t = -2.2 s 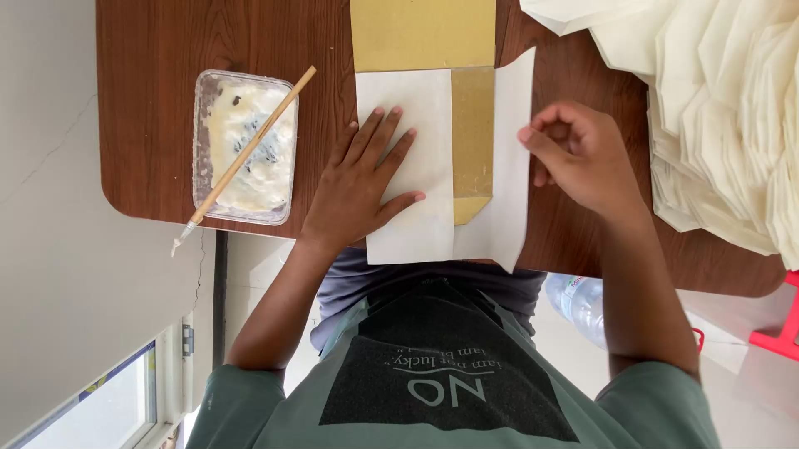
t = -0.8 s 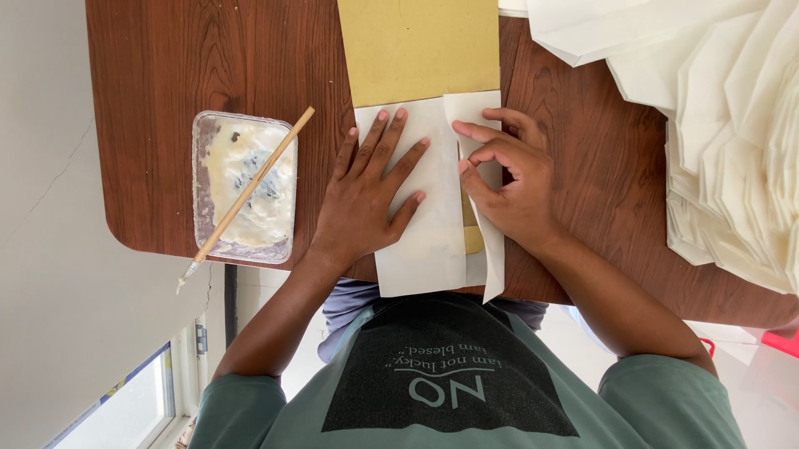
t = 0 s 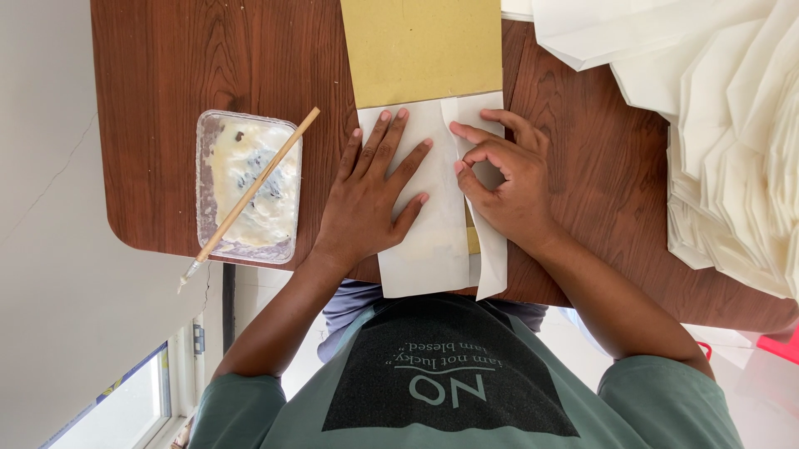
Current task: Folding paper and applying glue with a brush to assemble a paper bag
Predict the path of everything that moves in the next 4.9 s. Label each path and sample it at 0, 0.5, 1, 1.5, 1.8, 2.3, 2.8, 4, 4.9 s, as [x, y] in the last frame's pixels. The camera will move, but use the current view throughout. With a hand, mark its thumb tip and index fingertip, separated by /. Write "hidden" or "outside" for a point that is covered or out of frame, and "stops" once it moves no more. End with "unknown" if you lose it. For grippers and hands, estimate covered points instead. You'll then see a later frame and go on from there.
white paper bag sheet: [434, 196] [436, 197] [447, 198] [452, 218] stops
yellow cardboard template: [424, 75] [424, 75] [431, 76] [424, 90] [426, 96] [427, 100] [428, 101] [427, 101] hidden
left hand: [426, 192]/[432, 139] [427, 194]/[432, 139] [441, 197]/[427, 126] [442, 187]/[433, 133] [439, 175]/[433, 134] [433, 159]/[422, 139] [434, 159]/[425, 142] [436, 160]/[425, 144] [426, 161]/[435, 134]
right hand: [459, 161]/[467, 172] [471, 150]/[467, 155] [506, 132]/[520, 75] [503, 138]/[518, 83] [494, 139]/[515, 85] [478, 149]/[516, 84] [469, 155]/[517, 83] [458, 158]/[516, 82] [460, 330]/[487, 284]

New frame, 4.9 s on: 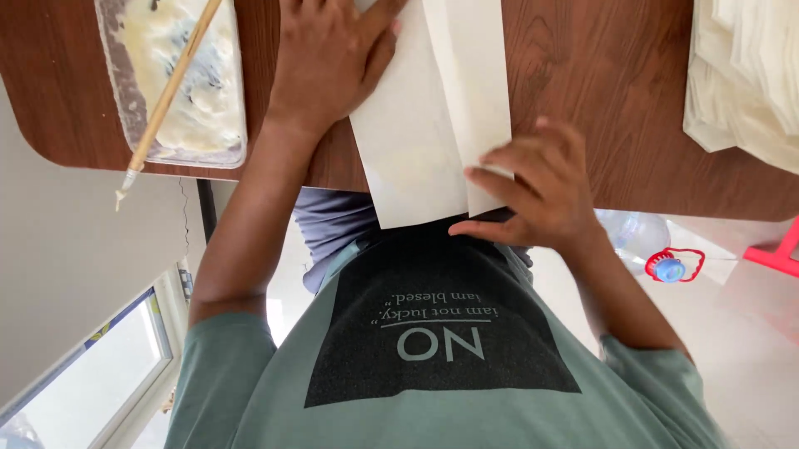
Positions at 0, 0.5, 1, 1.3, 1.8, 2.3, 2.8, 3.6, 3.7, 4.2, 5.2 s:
white paper bag sheet: [428, 97] [433, 97] [429, 96] [424, 100] [421, 94] [425, 105] [416, 95] [414, 89] [415, 91] [416, 122] [413, 112]
yellow cardboard template: hidden hidden hidden outside hidden hidden hidden hidden hidden [412, 4] outside
right hand: [444, 228]/[474, 171] [478, 199]/[471, 204] [459, 206]/[466, 207] [448, 129]/[453, 77] [441, 214]/[435, 125] [491, 235]/[482, 216] [518, 160]/[505, 152] [524, 153]/[511, 148] [515, 155]/[503, 147] [470, 159]/[475, 160] [451, 128]/[449, 139]

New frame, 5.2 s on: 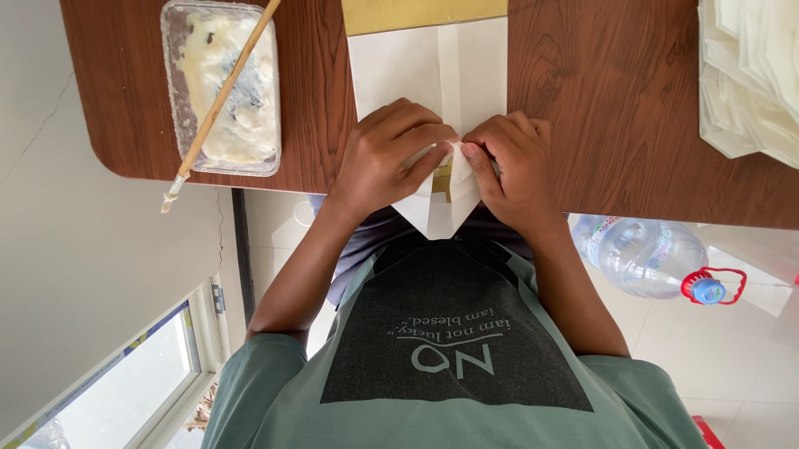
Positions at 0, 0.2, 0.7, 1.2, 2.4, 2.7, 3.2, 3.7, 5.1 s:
yellow cardboard template: [426, 14] [427, 12] [427, 10] [426, 10] [421, 10] [419, 11] [421, 12] [378, 28] outside
left hand: [446, 135]/[456, 137] [445, 134]/[456, 138] [444, 148]/[450, 120] [433, 128]/[440, 127] [425, 106]/[421, 113] [422, 103]/[411, 109] [394, 126]/[430, 102] [425, 141]/[432, 92] [439, 91]/[434, 97]
right hand: [467, 139]/[467, 150] [472, 136]/[467, 147] [463, 136]/[469, 148] [439, 143]/[454, 137] [440, 108]/[450, 121] [438, 102]/[452, 115] [444, 97]/[455, 103] [422, 223]/[417, 162] [464, 120]/[471, 119]

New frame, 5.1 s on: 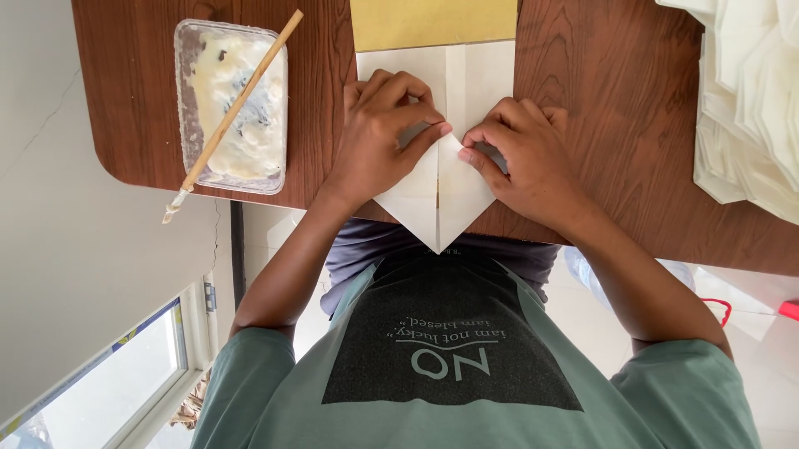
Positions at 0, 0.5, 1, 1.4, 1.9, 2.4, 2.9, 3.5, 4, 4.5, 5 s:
left hand: [445, 122]/[440, 128] [409, 158]/[402, 156] [394, 163]/[387, 163] [400, 162]/[397, 165] [394, 161]/[405, 166] [409, 163]/[410, 174] [398, 176]/[411, 180] [408, 185]/[424, 191] [407, 182]/[429, 186] [399, 219]/[430, 199] [405, 217]/[440, 187]
right hand: [468, 150]/[474, 149] [473, 160]/[479, 154] [477, 162]/[485, 157] [473, 160]/[472, 154] [463, 165]/[456, 163] [464, 169]/[463, 174] [455, 197]/[444, 200] [454, 201]/[450, 208] [449, 223]/[443, 190] [444, 244]/[437, 209] [447, 222]/[444, 188]

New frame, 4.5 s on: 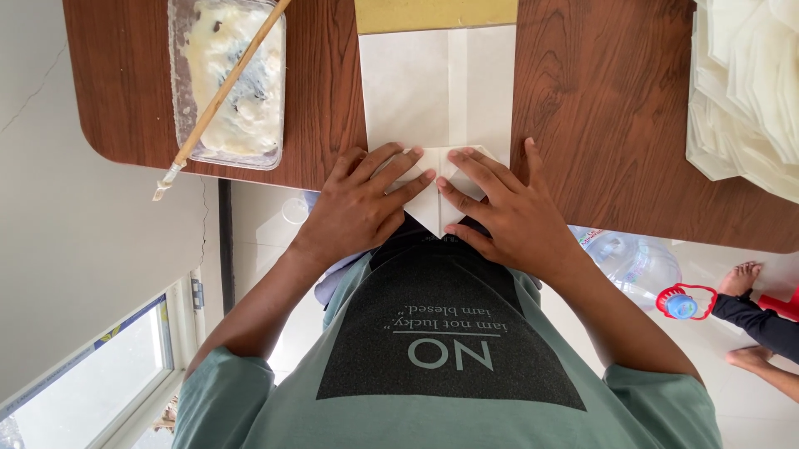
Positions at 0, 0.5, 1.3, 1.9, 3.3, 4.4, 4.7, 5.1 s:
yellow cardboard template: [437, 15] [436, 16] [434, 5] [435, 8] outside stops
wooden glue brush: [222, 92] [222, 92] [222, 92] [222, 92] [318, 99] [337, 119] [352, 132] [345, 128]
left hand: [400, 197]/[431, 176] [405, 196]/[441, 164] [400, 185]/[411, 193] [394, 175]/[433, 144] [232, 91]/[203, 81] [292, 143]/[159, 113] [289, 141]/[163, 112] [292, 142]/[157, 116]
right hand: [445, 223]/[437, 187] [448, 200]/[445, 165] [461, 190]/[461, 191] [464, 164]/[447, 136] [281, 150]/[287, 74] [299, 128]/[307, 110] [302, 133]/[317, 123] [292, 128]/[299, 120]

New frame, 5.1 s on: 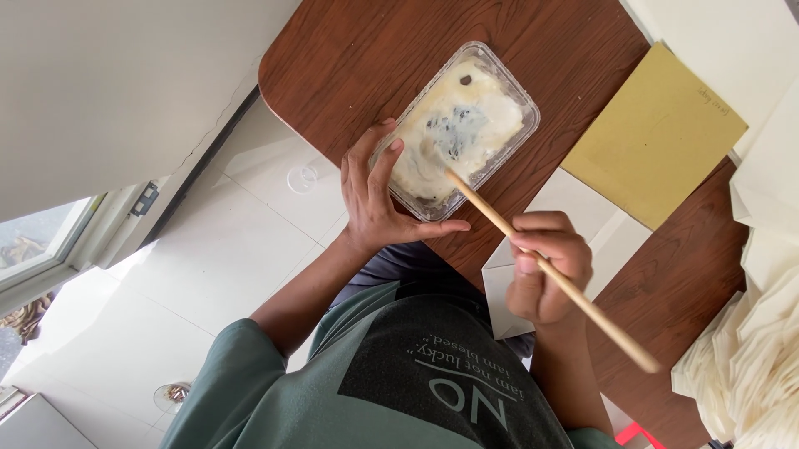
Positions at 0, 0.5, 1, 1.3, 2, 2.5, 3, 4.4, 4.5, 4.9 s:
wooden glue brush: [539, 259] [560, 279] [578, 281] [562, 281] [560, 270] [668, 239] [718, 356] [675, 378] [674, 372] [681, 389]
left hand: [473, 225]/[397, 144] [474, 225]/[402, 144] [473, 224]/[402, 144] [474, 224]/[402, 143] [473, 225]/[402, 145] [446, 226]/[403, 146] [503, 306]/[514, 296] [549, 310]/[606, 254] [547, 309]/[605, 254] [543, 308]/[605, 247]
right hand: [528, 254]/[521, 239] [539, 273]/[536, 252] [557, 275]/[545, 258] [538, 271]/[530, 258] [539, 261]/[536, 245] [707, 257]/[684, 251] [761, 391]/[732, 361] [668, 365]/[641, 350] [667, 356]/[640, 342] [666, 364]/[641, 348]

